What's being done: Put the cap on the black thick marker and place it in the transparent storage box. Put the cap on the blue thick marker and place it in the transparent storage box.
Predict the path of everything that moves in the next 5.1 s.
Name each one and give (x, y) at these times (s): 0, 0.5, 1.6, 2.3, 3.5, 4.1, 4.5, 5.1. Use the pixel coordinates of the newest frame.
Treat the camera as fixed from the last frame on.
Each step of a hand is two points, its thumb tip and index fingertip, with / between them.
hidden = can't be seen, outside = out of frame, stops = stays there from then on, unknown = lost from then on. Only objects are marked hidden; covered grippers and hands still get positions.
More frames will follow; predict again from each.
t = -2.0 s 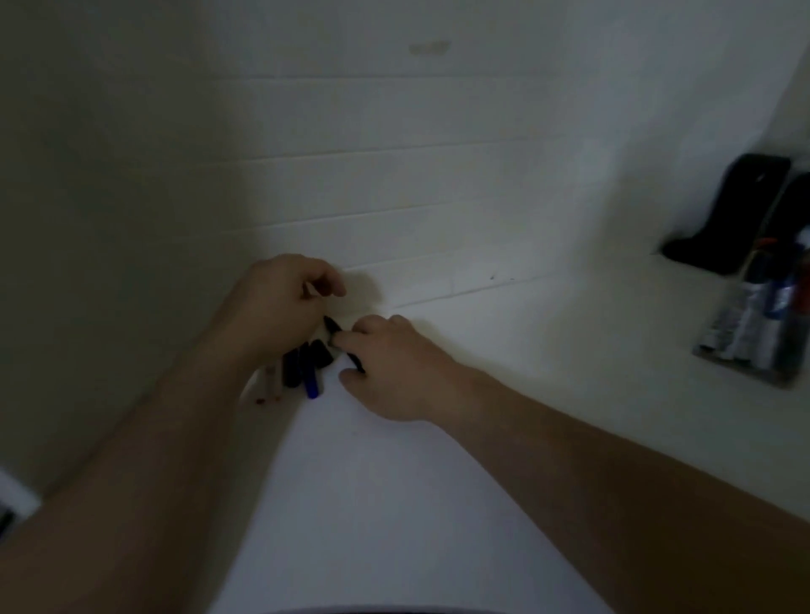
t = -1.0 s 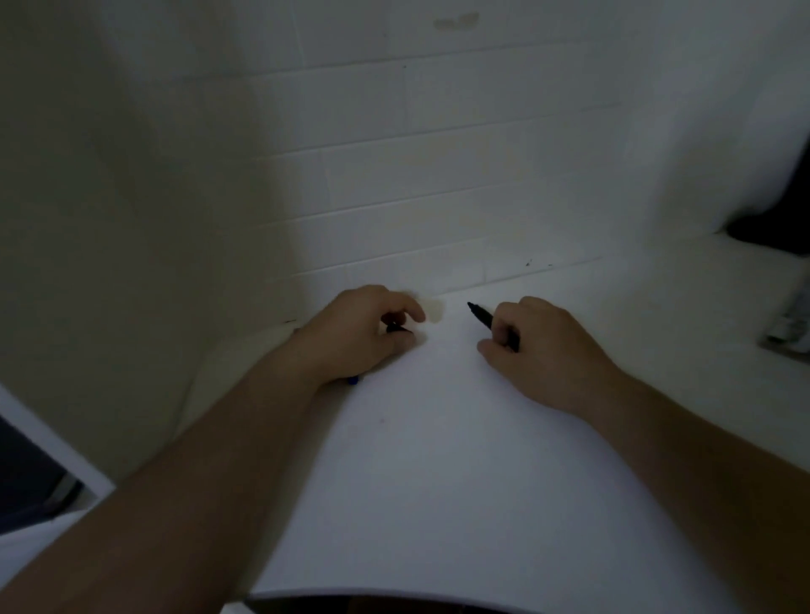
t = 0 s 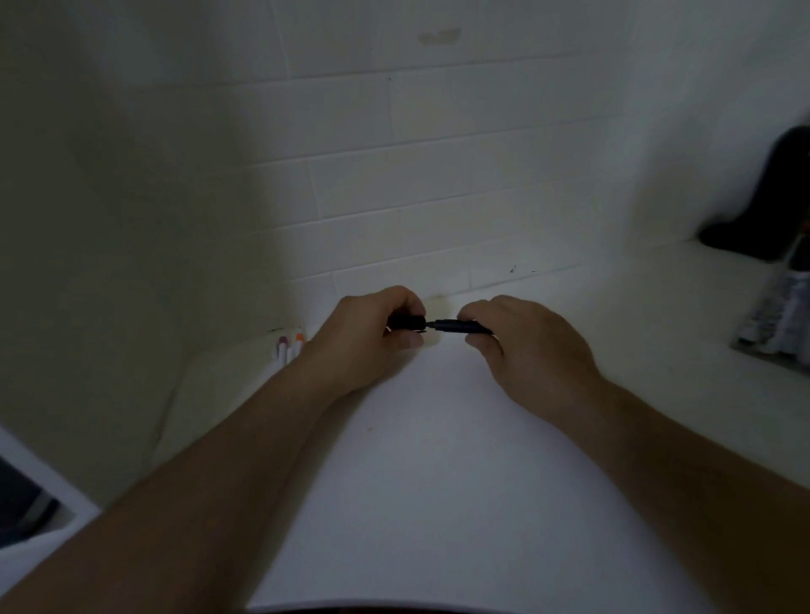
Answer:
black thick marker: (463, 327) (458, 326) outside hidden hidden hidden hidden hidden
black marker cap: (406, 323) (425, 324) outside hidden hidden hidden hidden hidden
blue thick marker: (327, 378) (327, 378) (327, 378) (327, 378) (347, 350) (515, 337) (550, 322) (514, 344)
blue marker cap: (311, 365) (311, 365) (311, 365) (311, 365) (311, 365) (374, 326) (449, 324) (462, 339)
left hand: (418, 338)/(421, 319) (432, 328)/(436, 329) (667, 341)/(673, 333) (709, 379)/(712, 378) (329, 324)/(336, 316) (410, 342)/(402, 311) (450, 336)/(460, 331) (471, 345)/(479, 331)
right hand: (472, 334)/(462, 323) (466, 328)/(462, 326) outside outside (356, 355)/(365, 362) (530, 345)/(524, 348) (553, 323)/(539, 319) (513, 346)/(503, 339)

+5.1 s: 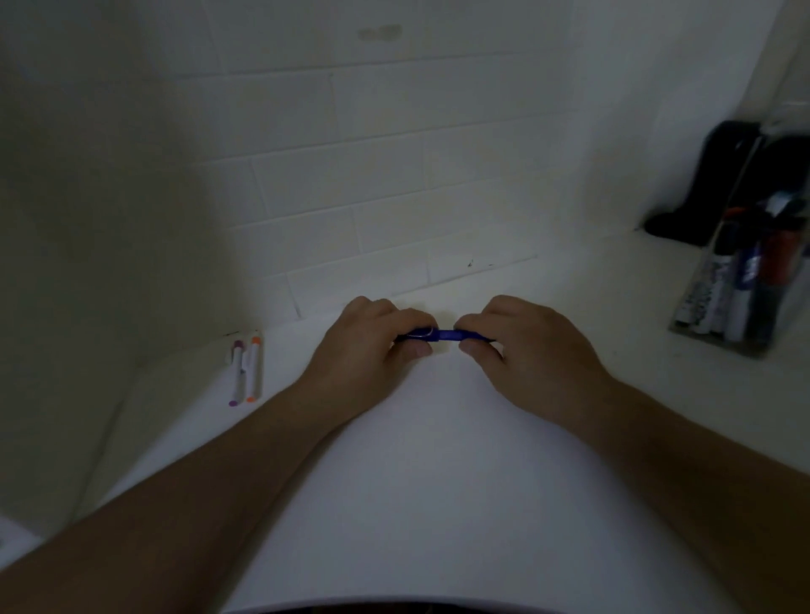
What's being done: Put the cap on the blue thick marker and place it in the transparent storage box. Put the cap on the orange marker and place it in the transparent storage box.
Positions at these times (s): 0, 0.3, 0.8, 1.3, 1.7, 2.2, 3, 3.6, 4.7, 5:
blue thick marker: (458, 335) (466, 346) (466, 351) (758, 136) outside hidden hidden hidden hidden (798, 295)
blue marker cap: (416, 334) (427, 344) (434, 348) (763, 82) outside hidden hidden hidden hidden hidden
thin orange marker: (253, 367) (253, 367) (253, 367) (253, 367) (253, 367) (253, 367) (248, 368) (388, 339) (431, 337) (527, 327)
small white marker cap: (244, 361) (244, 361) (244, 361) (244, 361) (244, 361) (244, 361) hidden hidden (334, 323) (401, 301)
left hand: (425, 340)/(434, 325) (440, 348)/(437, 347) (436, 357)/(433, 340) (622, 389)/(612, 381) (685, 361)/(704, 350) (672, 351)/(705, 346) (227, 312)/(255, 304) (261, 368)/(260, 346) (346, 328)/(348, 309) (405, 312)/(409, 306)
right hand: (465, 339)/(457, 332) (452, 347)/(454, 351) (452, 350)/(435, 337) (739, 131)/(745, 101) outside outside/(802, 220) (249, 402)/(244, 389) (380, 349)/(397, 358) (437, 340)/(439, 324) (550, 318)/(532, 314)

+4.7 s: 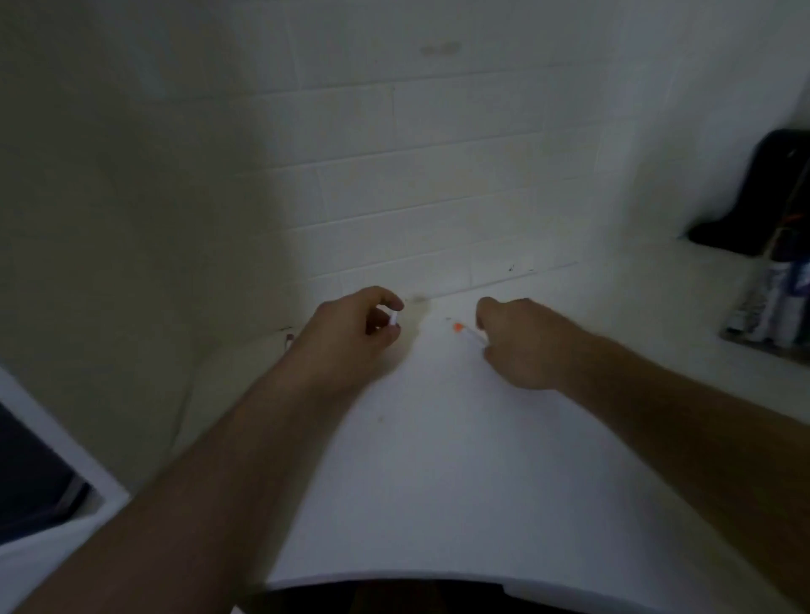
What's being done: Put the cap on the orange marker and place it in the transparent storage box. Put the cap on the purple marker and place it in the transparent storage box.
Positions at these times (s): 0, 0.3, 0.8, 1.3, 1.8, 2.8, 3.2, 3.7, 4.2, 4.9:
thin orange marker: (476, 337) (573, 329) (575, 315) (562, 331) (573, 334) outside hidden hidden hidden hidden
small white marker cap: (392, 318) (462, 298) (523, 310) (526, 317) (540, 324) hidden hidden hidden hidden hidden
thin purple marker: (289, 342) (289, 342) (289, 342) (289, 342) (289, 342) (289, 342) (289, 342) (289, 342) (279, 363) (570, 300)
left hand: (399, 324)/(402, 306) (456, 310)/(461, 304) (506, 310)/(522, 310) (507, 320)/(525, 316) (526, 326)/(534, 325) (609, 387)/(633, 370) (612, 395)/(645, 395) (508, 293)/(540, 294) (246, 319)/(273, 300) (381, 287)/(392, 288)
right hand: (484, 339)/(486, 323) (597, 321)/(578, 317) (575, 319)/(560, 303) (563, 333)/(551, 320) (561, 326)/(556, 334) outside outside (683, 269)/(651, 239) (264, 394)/(274, 374) (592, 329)/(569, 282)

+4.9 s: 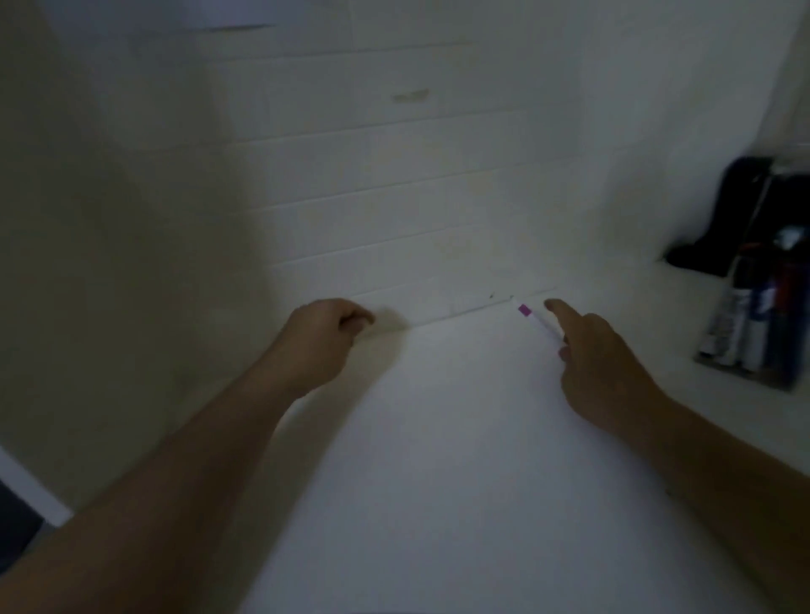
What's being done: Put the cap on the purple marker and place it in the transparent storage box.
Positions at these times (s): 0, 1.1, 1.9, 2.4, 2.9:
thin purple marker: (545, 327) (557, 347) (555, 361) (564, 332) outside
small white marker cap: (363, 324) (512, 344) (517, 355) hidden hidden
left hand: (360, 319)/(371, 320) (514, 349)/(524, 337) (526, 362)/(533, 354) (534, 339)/(507, 320) (612, 430)/(589, 433)
right hand: (567, 355)/(544, 309) (549, 343)/(553, 353) (543, 353)/(540, 359) (570, 324)/(554, 326) outside

